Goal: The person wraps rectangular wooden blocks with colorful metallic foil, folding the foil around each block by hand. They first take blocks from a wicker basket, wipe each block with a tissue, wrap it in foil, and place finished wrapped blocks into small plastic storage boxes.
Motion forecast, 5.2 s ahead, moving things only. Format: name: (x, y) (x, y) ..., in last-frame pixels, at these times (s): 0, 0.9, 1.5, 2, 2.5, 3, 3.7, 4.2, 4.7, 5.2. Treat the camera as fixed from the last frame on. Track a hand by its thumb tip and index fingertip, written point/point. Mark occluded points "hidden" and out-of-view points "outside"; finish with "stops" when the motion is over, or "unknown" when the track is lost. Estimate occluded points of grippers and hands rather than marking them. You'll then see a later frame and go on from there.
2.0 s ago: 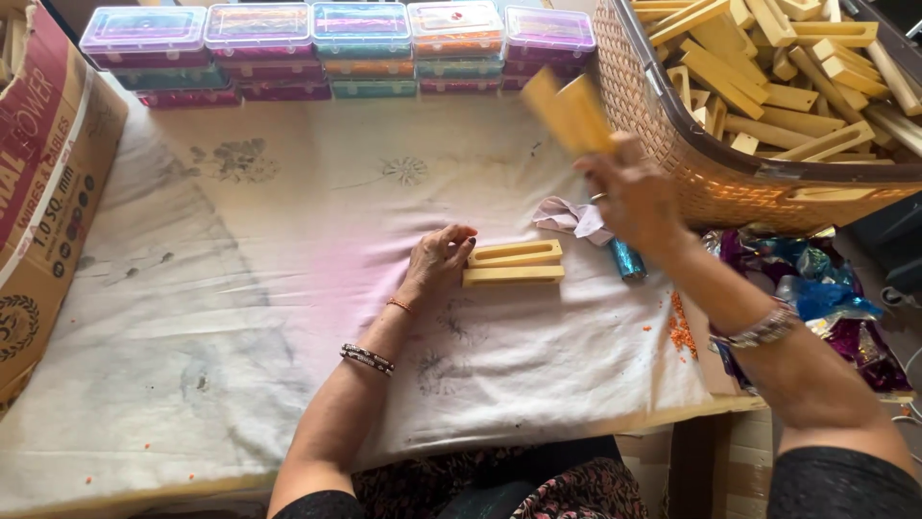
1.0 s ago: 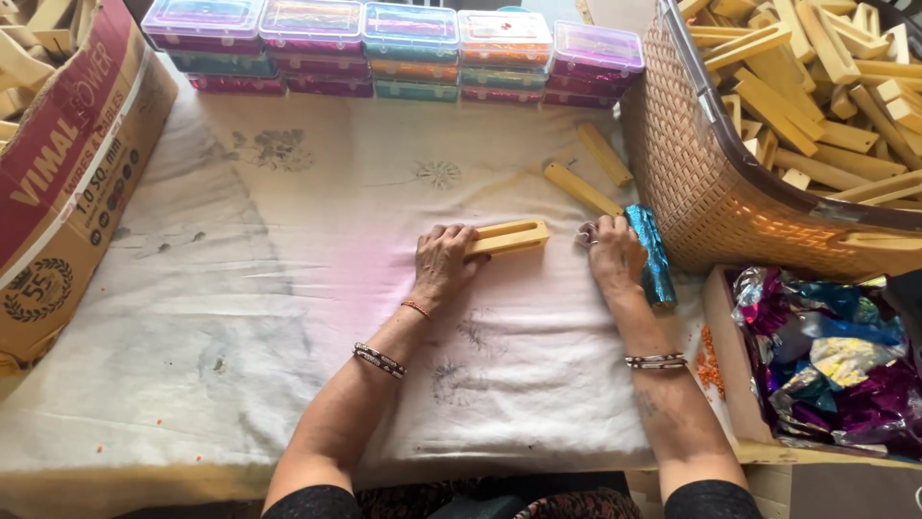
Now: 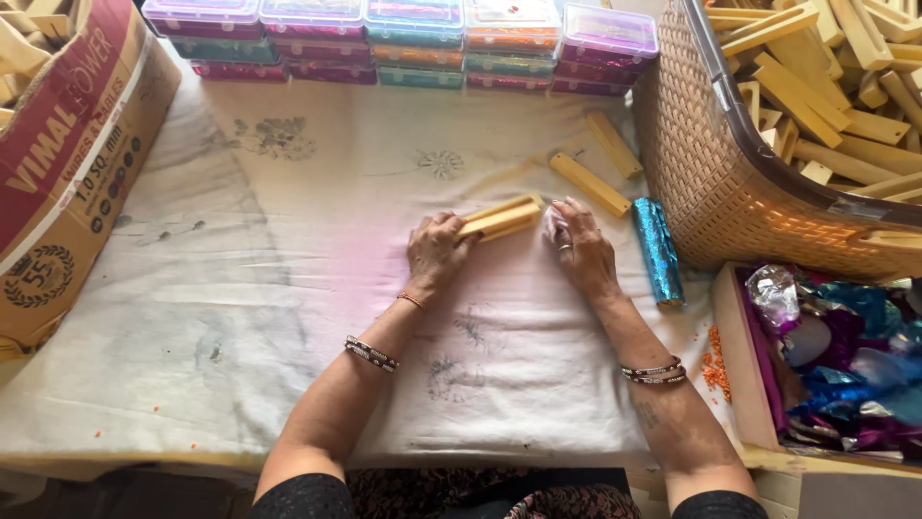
slotted wooden block: (503, 226) (537, 258) (530, 246) (527, 246) (524, 247) (539, 247) (523, 248) (539, 240) (533, 242) (526, 246)
slotted wooden block: (496, 213) (480, 202) stops
pale pink wiping tissue: (553, 222) (502, 256) (511, 240) (582, 219) (560, 222) (504, 250) (523, 235) (499, 248) (577, 203) (556, 222)
left hand: (480, 238)/(467, 226) (520, 284)/(507, 258) (498, 250)/(492, 248) (503, 251)/(497, 246) (507, 261)/(496, 247) (510, 273)/(495, 208) (505, 255)/(497, 248) stops
right hand: (559, 228)/(557, 204) (506, 260)/(504, 245) (537, 244)/(528, 223) (588, 217)/(583, 203) (571, 233)/(568, 212) (519, 258)/(505, 241) (545, 242)/(528, 227) (511, 251)/(500, 234) (584, 213)/(590, 196) (561, 232)/(557, 219)

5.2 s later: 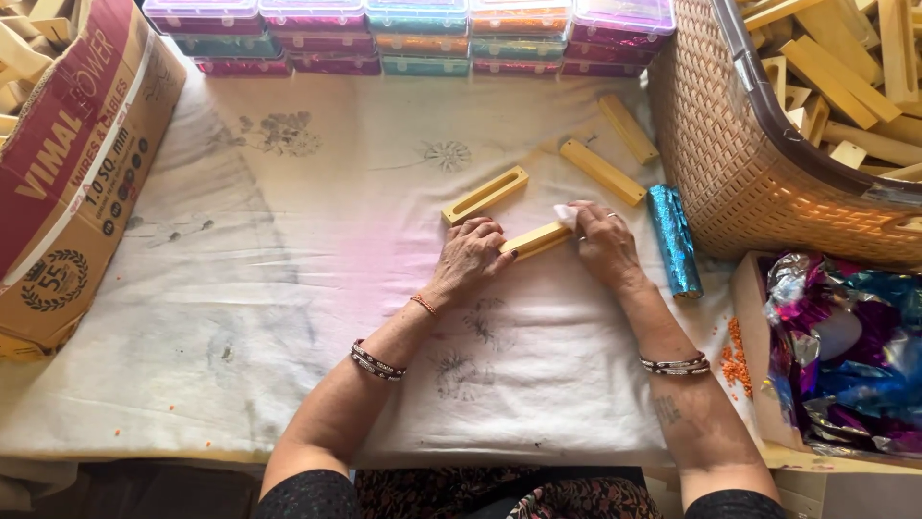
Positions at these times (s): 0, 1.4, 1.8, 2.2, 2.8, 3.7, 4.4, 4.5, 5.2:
pale pink wiping tissue: (566, 215) (507, 237) (578, 206) (515, 232) (593, 222) (569, 199) (539, 209) (505, 236) (517, 229)
right hand: (571, 226)/(566, 212) (523, 244)/(518, 225) (585, 218)/(572, 202) (525, 251)/(514, 226) (596, 227)/(593, 208) (581, 218)/(581, 201) (565, 220)/(559, 202) (526, 244)/(518, 225) (532, 245)/(521, 227)

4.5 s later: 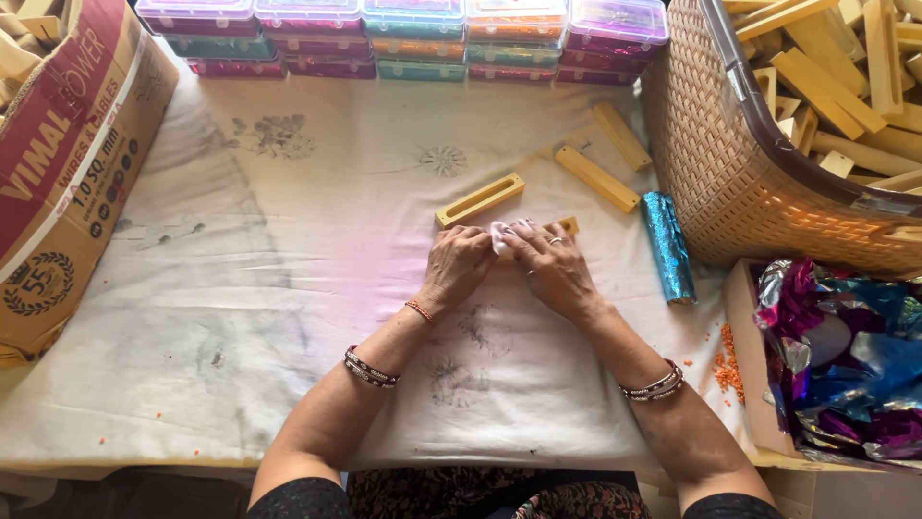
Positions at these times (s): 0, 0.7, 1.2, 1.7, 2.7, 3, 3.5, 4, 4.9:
slotted wooden block: (533, 241) (522, 245) (441, 186) stops
slotted wooden block: (480, 200) (480, 200) (480, 200) (528, 239) (526, 245) (530, 244) stops
pale pink wiping tissue: (501, 238) (513, 232) (565, 216) (561, 205) (538, 224) (556, 205) (577, 215) (547, 223) (566, 211)
left hand: (501, 250)/(495, 244) (505, 269)/(489, 238) (436, 208)/(412, 191) (501, 260)/(488, 244) (503, 249)/(494, 246) (497, 247)/(490, 242) (511, 273)/(495, 252) (506, 252)/(495, 250) (508, 253)/(500, 244)
right hand: (522, 247)/(514, 227) (527, 247)/(517, 229) (582, 233)/(573, 212) (575, 223)/(575, 205) (556, 235)/(544, 221) (577, 223)/(569, 203) (583, 224)/(579, 212) (565, 232)/(549, 219) (585, 229)/(568, 208)

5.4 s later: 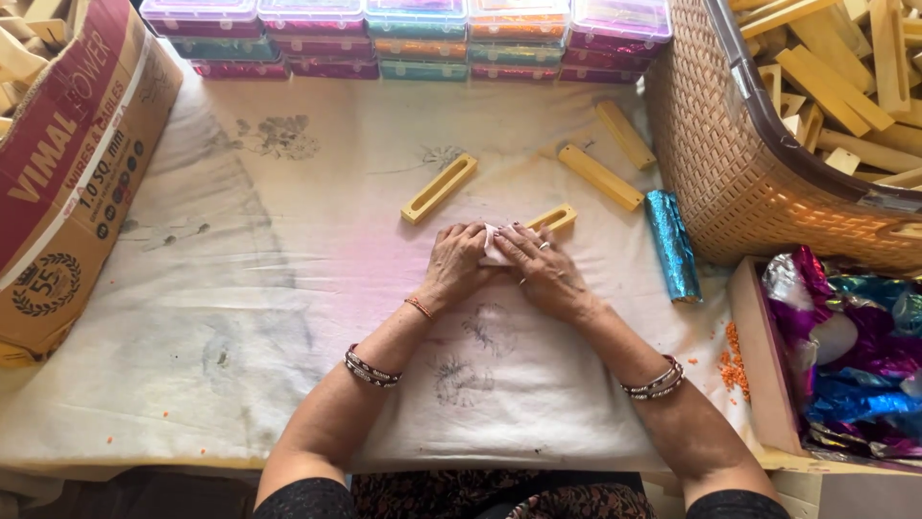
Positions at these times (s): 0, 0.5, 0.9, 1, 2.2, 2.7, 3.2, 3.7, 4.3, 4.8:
slotted wooden block: (533, 231) (526, 242) (528, 233) (521, 223) (481, 201) stops
slotted wooden block: (601, 176) (601, 176) (601, 176) (601, 176) (555, 204) (533, 246) (531, 244) (544, 243) stops
pale pink wiping tissue: (494, 242) (537, 208) (569, 215) (578, 210) (563, 222) (550, 246) (541, 220) (489, 241) (515, 224) (577, 214)
left hand: (509, 265)/(491, 233) (501, 247)/(496, 243) (493, 237)/(484, 235) (485, 230)/(474, 229) (487, 237)/(473, 208) (505, 268)/(494, 239) (507, 270)/(492, 246) (506, 271)/(491, 246) (504, 267)/(491, 250) (504, 271)/(492, 254)
right hand: (524, 262)/(502, 237) (561, 221)/(558, 198) (585, 226)/(571, 207) (594, 225)/(584, 204) (572, 224)/(569, 202) (547, 265)/(539, 239) (563, 238)/(547, 208) (513, 250)/(505, 226) (533, 232)/(527, 220) (590, 218)/(582, 208)

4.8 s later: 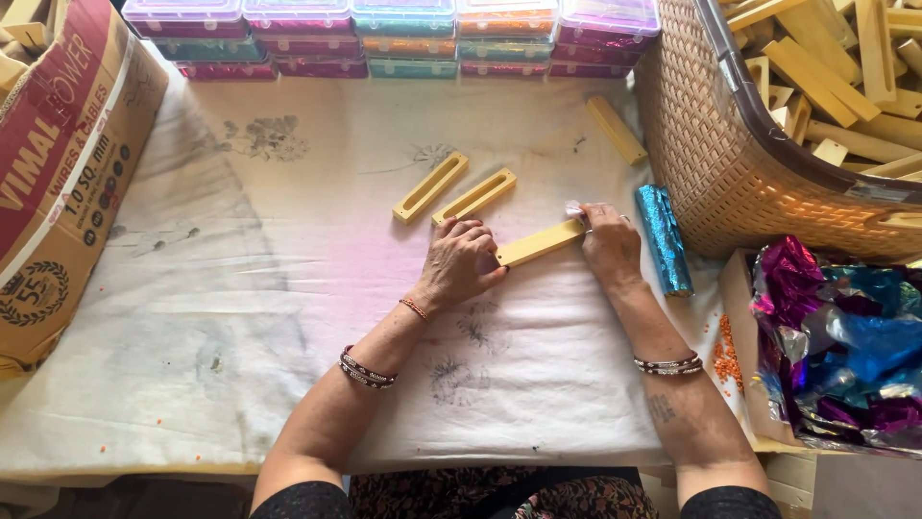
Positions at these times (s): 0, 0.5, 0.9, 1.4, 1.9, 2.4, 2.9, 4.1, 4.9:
slotted wooden block: (540, 242) (537, 243) (532, 241) (535, 233) (523, 237) (522, 235) (528, 232) (508, 217) (492, 203)
pale pink wiping tissue: (575, 211) (542, 224) (558, 205) (525, 218) (553, 209) (549, 196) (568, 205) (566, 208) (597, 158)
left hand: (503, 270)/(490, 253) (502, 270)/(489, 253) (501, 258)/(490, 255) (502, 257)/(503, 226) (496, 250)/(497, 229) (501, 262)/(489, 234) (502, 259)/(488, 240) (494, 241)/(483, 222) (474, 224)/(474, 216)
right hand: (588, 215)/(580, 204) (559, 231)/(549, 221) (569, 214)/(566, 202) (542, 236)/(533, 214) (558, 222)/(553, 204) (555, 215)/(553, 198) (571, 219)/(567, 202) (565, 218)/(570, 199) (599, 155)/(612, 142)

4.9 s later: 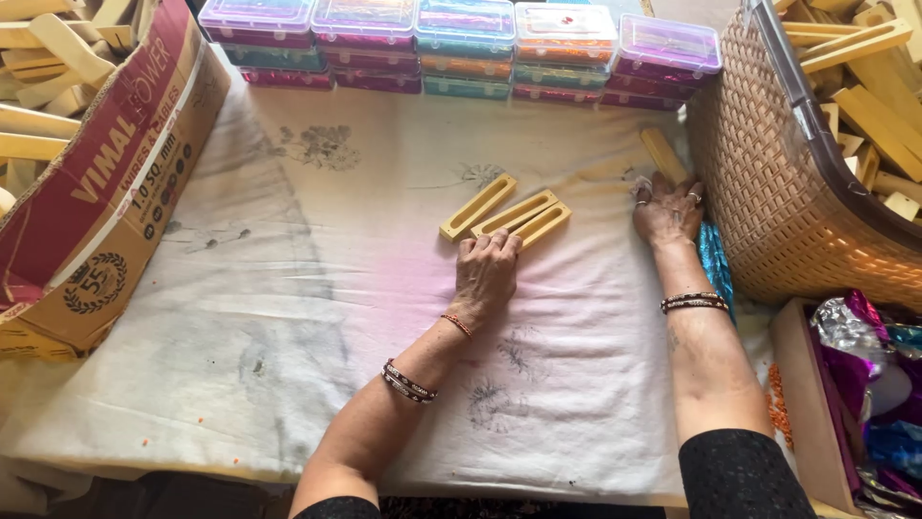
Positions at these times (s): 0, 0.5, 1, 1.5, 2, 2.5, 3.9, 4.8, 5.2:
slotted wooden block: (666, 159) (623, 203) (589, 249) (568, 272) (580, 283) (593, 278) (587, 266) (583, 256) (596, 274)
pale pink wiping tissue: (641, 189) (617, 239) (624, 278) (600, 278) (600, 226) (628, 241) (613, 228) (557, 249) (559, 261)
left hand: (516, 247)/(516, 239) (511, 248)/(512, 237) (518, 262)/(518, 240) (539, 284)/(529, 246) (558, 306)/(540, 281) (555, 299)/(539, 281) (551, 280)/(537, 276) (540, 278)/(534, 251) (554, 299)/(545, 266)
right hand: (645, 187)/(658, 174) (630, 238)/(631, 233) (626, 289)/(622, 270) (623, 291)/(601, 263) (608, 263)/(615, 241) (636, 259)/(637, 248) (628, 250)/(632, 239) (586, 270)/(570, 253) (577, 272)/(576, 262)

